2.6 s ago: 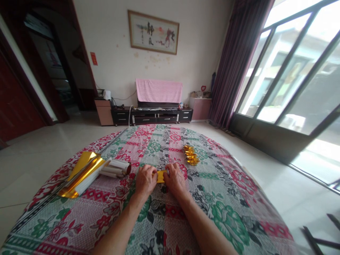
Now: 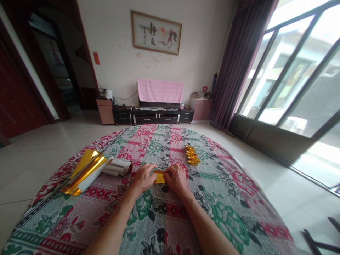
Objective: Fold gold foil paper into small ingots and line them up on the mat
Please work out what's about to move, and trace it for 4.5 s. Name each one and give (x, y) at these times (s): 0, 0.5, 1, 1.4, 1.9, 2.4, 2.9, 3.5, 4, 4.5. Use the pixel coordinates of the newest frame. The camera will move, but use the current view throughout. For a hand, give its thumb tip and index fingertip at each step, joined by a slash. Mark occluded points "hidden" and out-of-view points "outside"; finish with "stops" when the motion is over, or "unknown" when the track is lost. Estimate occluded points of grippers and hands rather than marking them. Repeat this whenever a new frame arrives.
small gold foil sheet: (160, 177) (161, 176) (162, 166) (162, 168) (163, 170) (163, 171) (161, 172) (163, 171) stops
left hand: (154, 174)/(158, 167) (156, 170)/(159, 170) (157, 167)/(161, 167) (156, 175)/(160, 175) (155, 176)/(158, 177) (156, 175)/(159, 175) (157, 175)/(159, 174) (158, 175)/(163, 174) stops
right hand: (167, 173)/(166, 173) (167, 172)/(165, 170) (170, 170)/(166, 167) (170, 176)/(166, 174) (169, 179)/(170, 161) (169, 178)/(166, 160) (167, 180)/(161, 168) (169, 177)/(165, 173) stops

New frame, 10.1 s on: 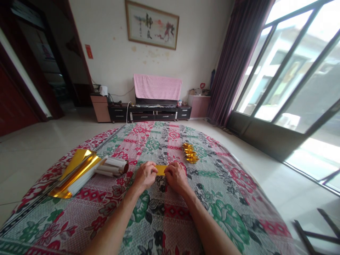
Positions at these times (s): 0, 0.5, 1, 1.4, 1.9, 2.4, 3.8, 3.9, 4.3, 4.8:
small gold foil sheet: (161, 170) (161, 168) (161, 169) (161, 170) (161, 170) (163, 169) (164, 162) (164, 165) (165, 169) (163, 167)
left hand: (153, 172)/(157, 174) (158, 172)/(157, 173) (154, 169)/(157, 173) (154, 172)/(157, 173) (152, 174)/(156, 174) (153, 170)/(158, 170) (156, 165)/(159, 164) (154, 166)/(159, 165) (156, 173)/(161, 174) (156, 171)/(160, 173)
right hand: (168, 171)/(165, 173) (168, 171)/(165, 172) (169, 168)/(166, 173) (169, 174)/(167, 173) (169, 174)/(167, 175) (172, 168)/(168, 160) (164, 167)/(163, 164) (167, 168)/(165, 163) (176, 168)/(171, 162) (180, 167)/(174, 168)

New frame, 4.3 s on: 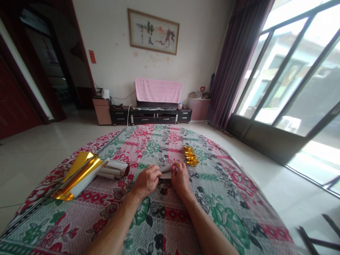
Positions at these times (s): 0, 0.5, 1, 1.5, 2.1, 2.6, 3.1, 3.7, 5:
left hand: (157, 176)/(162, 177) (157, 174)/(161, 176) (155, 173)/(159, 175) (155, 173)/(156, 177) (156, 171)/(155, 175) (155, 172)/(153, 175) (153, 173)/(155, 173) (154, 175)/(157, 177) (149, 176)/(154, 175)
right hand: (176, 171)/(172, 165) (180, 170)/(175, 171) (167, 176)/(163, 174) (167, 172)/(165, 177) (167, 171)/(167, 176) (168, 173)/(168, 177) (167, 173)/(165, 175) (165, 175)/(164, 176) (173, 176)/(167, 174)

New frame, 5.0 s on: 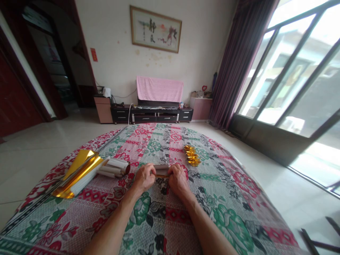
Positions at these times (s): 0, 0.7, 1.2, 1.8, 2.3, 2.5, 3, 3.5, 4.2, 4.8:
left hand: (150, 175)/(155, 174) (154, 177)/(159, 175) (153, 174)/(158, 175) (154, 173)/(158, 174) (154, 165)/(157, 160) (154, 162)/(157, 160) (159, 168)/(162, 168) (158, 171)/(161, 171) (156, 174)/(161, 174) (156, 174)/(162, 174)
right hand: (174, 175)/(168, 174) (170, 169)/(168, 172) (169, 172)/(165, 172) (163, 173)/(164, 174) (167, 170)/(163, 168) (167, 170)/(163, 169) (169, 173)/(163, 169) (166, 173)/(162, 173) (164, 181)/(163, 176) (165, 179)/(164, 176)

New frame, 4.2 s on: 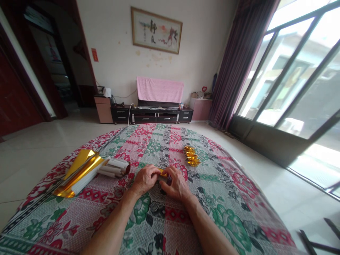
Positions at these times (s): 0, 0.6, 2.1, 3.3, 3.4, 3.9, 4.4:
right hand: (164, 181)/(163, 176) (164, 179)/(163, 176) (167, 181)/(163, 179) (169, 169)/(166, 171) (169, 169)/(167, 172) (168, 170)/(167, 173) (167, 172)/(165, 176)

